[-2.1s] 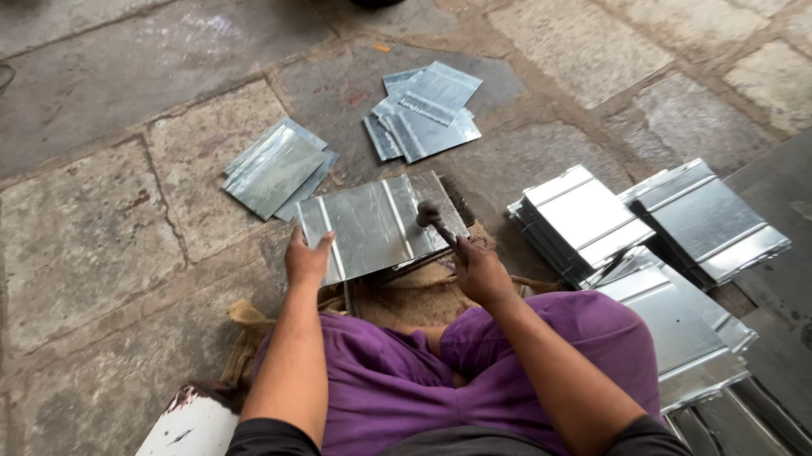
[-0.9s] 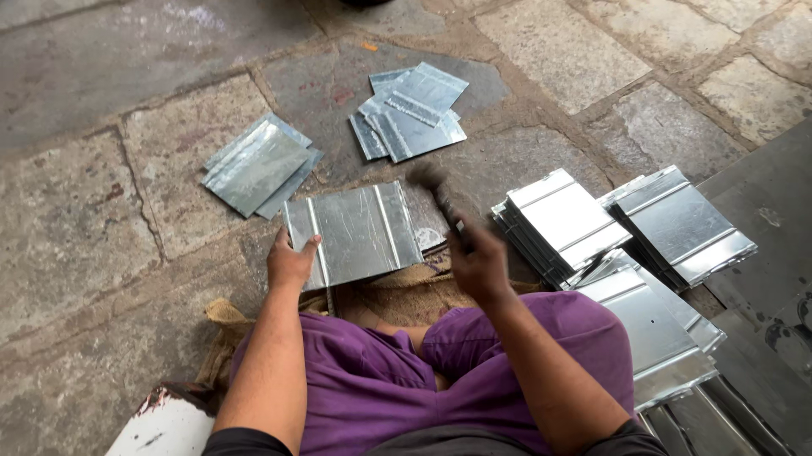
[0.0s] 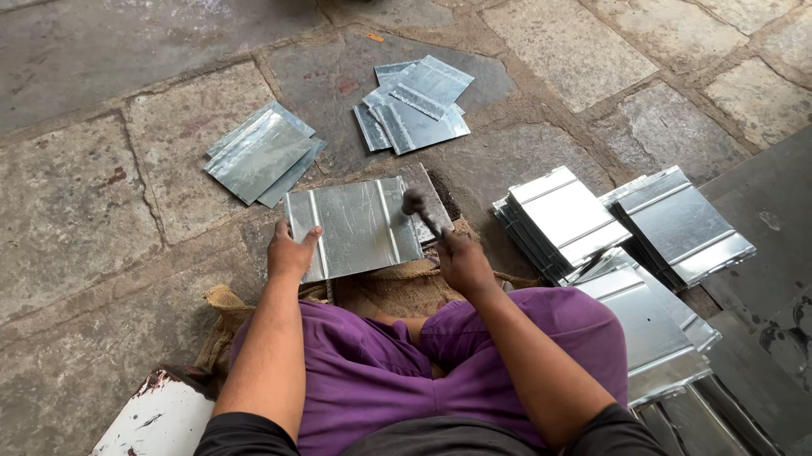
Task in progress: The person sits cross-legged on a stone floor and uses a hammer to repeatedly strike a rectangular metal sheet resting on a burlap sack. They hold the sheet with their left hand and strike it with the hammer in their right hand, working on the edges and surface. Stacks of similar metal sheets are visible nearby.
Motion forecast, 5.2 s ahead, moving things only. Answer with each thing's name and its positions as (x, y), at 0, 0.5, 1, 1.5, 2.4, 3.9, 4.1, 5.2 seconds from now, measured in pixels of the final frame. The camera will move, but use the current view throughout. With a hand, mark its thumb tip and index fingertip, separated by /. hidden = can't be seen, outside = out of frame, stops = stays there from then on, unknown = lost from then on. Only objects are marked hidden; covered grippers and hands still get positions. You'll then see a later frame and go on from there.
ribbed metal sheet: (353, 228) (357, 233) (354, 235) (355, 238) (356, 241) (354, 241) (357, 238) (368, 245)
ball-peen hammer: (429, 222) (440, 219) (440, 215) (468, 216) (463, 193) (437, 205) (449, 201) (484, 182)
left hand: (318, 231)/(281, 221) (327, 233)/(282, 215) (321, 233)/(280, 215) (323, 232)/(281, 216) (321, 234)/(281, 220) (311, 232)/(283, 222) (324, 236)/(287, 220) (335, 235)/(299, 215)
right hand: (436, 241)/(439, 226) (442, 240)/(443, 228) (441, 240)/(442, 216) (458, 234)/(462, 216) (455, 221)/(460, 199) (440, 218)/(445, 213) (450, 221)/(454, 221) (464, 212)/(465, 199)

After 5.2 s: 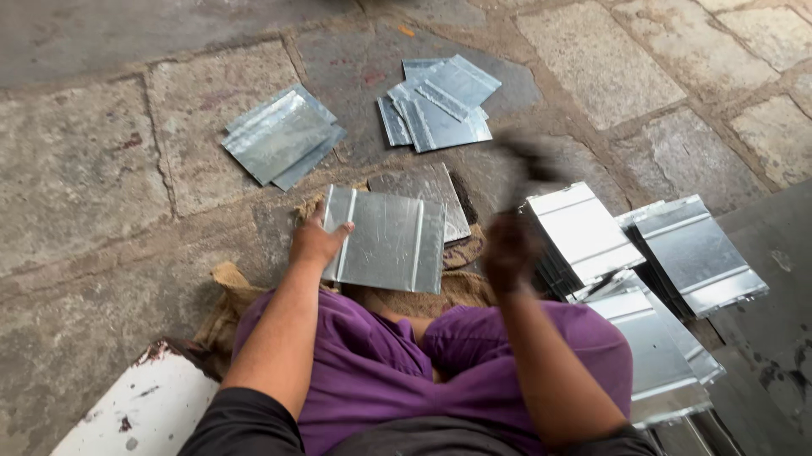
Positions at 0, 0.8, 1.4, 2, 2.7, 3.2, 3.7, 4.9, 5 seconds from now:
ball-peen hammer: (518, 193) (453, 210) (462, 192) (466, 196) (523, 157) (459, 208) (468, 214) (563, 229) (450, 233)
left hand: (352, 226)/(317, 200) (354, 226)/(319, 198) (357, 225)/(323, 199) (357, 224)/(321, 198) (358, 224)/(322, 203) (358, 224)/(323, 201) (356, 219)/(327, 214) (352, 215)/(331, 219) (351, 212)/(325, 214)
right hand: (493, 220)/(495, 207) (464, 232)/(461, 219) (469, 216)/(468, 212) (474, 223)/(474, 212) (520, 201)/(517, 185) (473, 239)/(473, 227) (474, 241)/(468, 241) (501, 234)/(503, 223) (474, 246)/(471, 243)

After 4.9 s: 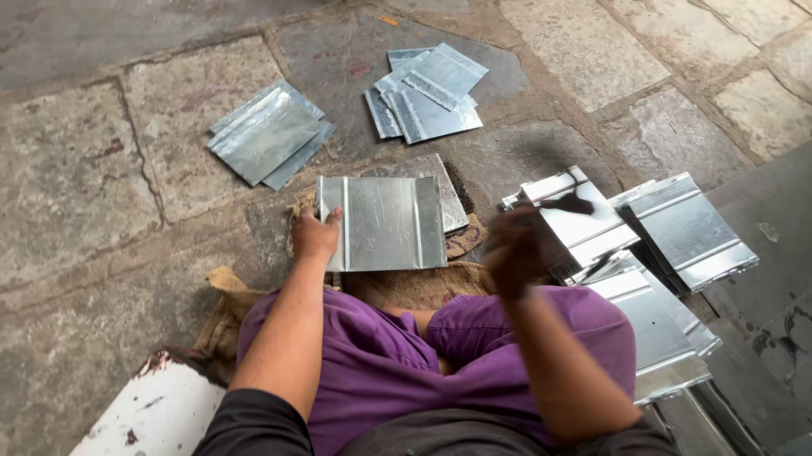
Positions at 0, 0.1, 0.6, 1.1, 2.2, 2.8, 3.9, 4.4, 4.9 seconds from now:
ball-peen hammer: (548, 206) (438, 220) (570, 190) (673, 132) (491, 142) (482, 153) (443, 215) (558, 220) (702, 170)
left hand: (338, 210)/(318, 216) (337, 208)/(310, 211) (334, 211)/(318, 220) (333, 210)/(319, 220) (327, 214)/(315, 225) (329, 210)/(319, 225) (323, 204)/(311, 214) stops
right hand: (488, 216)/(489, 206) (462, 231)/(459, 229) (504, 213)/(499, 206) (587, 194)/(604, 150) (491, 190)/(496, 170) (487, 204)/(485, 192) (455, 243)/(459, 234) (495, 232)/(494, 219) (582, 215)/(587, 187)

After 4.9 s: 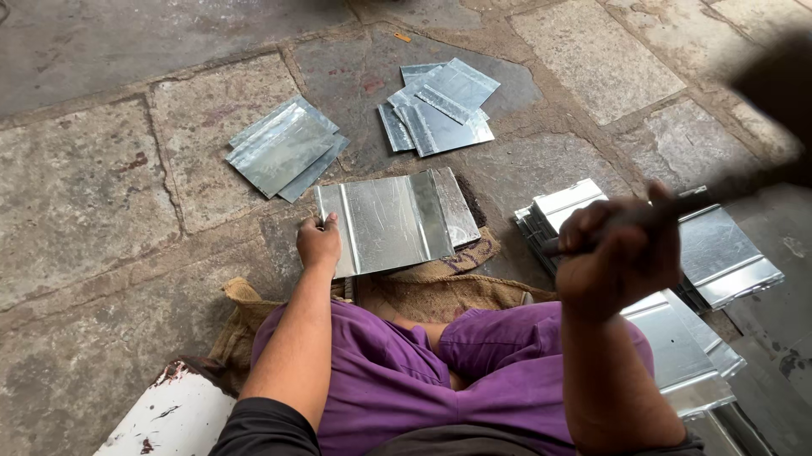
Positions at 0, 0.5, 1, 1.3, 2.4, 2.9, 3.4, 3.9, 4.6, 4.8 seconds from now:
ribbed metal sheet: (383, 224) (380, 226) (378, 219) (380, 219) (372, 215) (373, 220) (375, 218) (371, 214) stops
ball-peen hammer: (723, 193) (580, 151) (487, 185) (683, 226) (545, 156) (455, 224) (447, 245) (595, 249) (474, 229) (481, 188)
left hand: (333, 214)/(327, 227) (331, 212)/(323, 225) (330, 211)/(322, 222) (332, 213)/(324, 222) (325, 210)/(320, 220) (324, 214)/(320, 223) (325, 216)/(322, 224) (318, 212)/(318, 222) stops
right hand: (600, 232)/(605, 205) (554, 217)/(548, 206) (495, 233)/(493, 221) (569, 242)/(563, 225) (532, 228)/(526, 219) (467, 257)/(469, 245) (475, 264)/(476, 260) (525, 266)/(530, 243) (485, 259)/(484, 256) (488, 231)/(489, 228)

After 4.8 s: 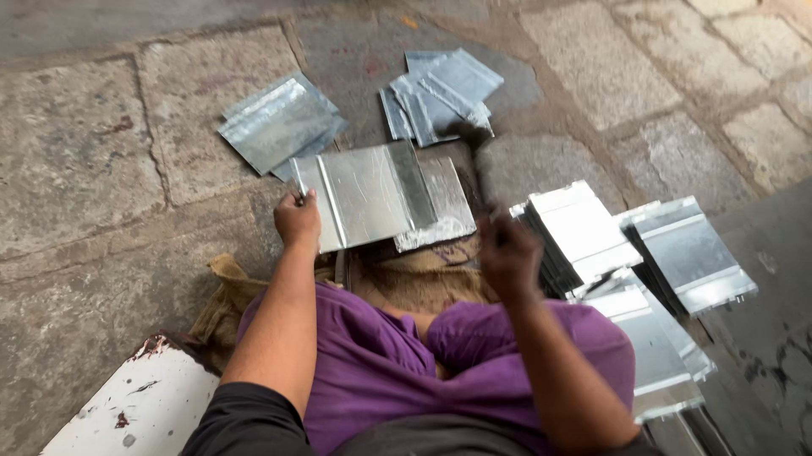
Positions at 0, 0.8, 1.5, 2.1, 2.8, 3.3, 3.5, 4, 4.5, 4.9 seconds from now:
ribbed metal sheet: (363, 198) (365, 195) (365, 198) (366, 196) (364, 197) (377, 203) (376, 203) (374, 207) (374, 163) (390, 196)
ball-peen hammer: (482, 180) (666, 139) (607, 226) (488, 242) (469, 220) (492, 194) (477, 205) (440, 220) (481, 225) (507, 233)
left hand: (311, 191)/(310, 203) (313, 193)/(313, 203) (314, 191)/(314, 203) (314, 190)/(315, 199) (314, 193)/(312, 206) (325, 193)/(326, 203) (326, 193)/(326, 202) (322, 201)/(320, 209) (332, 186)/(322, 183) (313, 201)/(295, 177)
right hand: (486, 223)/(487, 220) (576, 216)/(584, 191) (546, 259)/(534, 246) (476, 266)/(479, 249) (470, 265)/(474, 249) (490, 236)/(496, 215) (468, 240)/(468, 228) (453, 244)/(459, 230) (475, 237)/(473, 240) (487, 231)/(491, 235)

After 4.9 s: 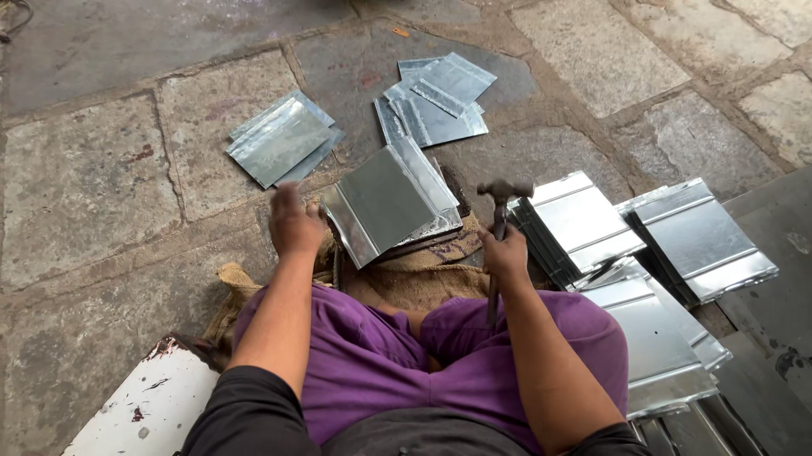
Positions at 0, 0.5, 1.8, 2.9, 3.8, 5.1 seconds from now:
ribbed metal sheet: (387, 201) (376, 211) (369, 198) (376, 201) (377, 207) (376, 212)
ball-peen hammer: (499, 228) (453, 241) (580, 251) (607, 155) (468, 223) (506, 222)
left hand: (315, 211)/(297, 191) (315, 219)/(315, 228) (340, 204)/(314, 217) (351, 209)/(313, 210) (350, 211)/(320, 211) (352, 208)/(309, 209)
right hand: (479, 228)/(483, 232) (446, 241)/(450, 243) (544, 238)/(513, 229) (563, 209)/(552, 194) (471, 231)/(462, 236) (493, 237)/(489, 228)

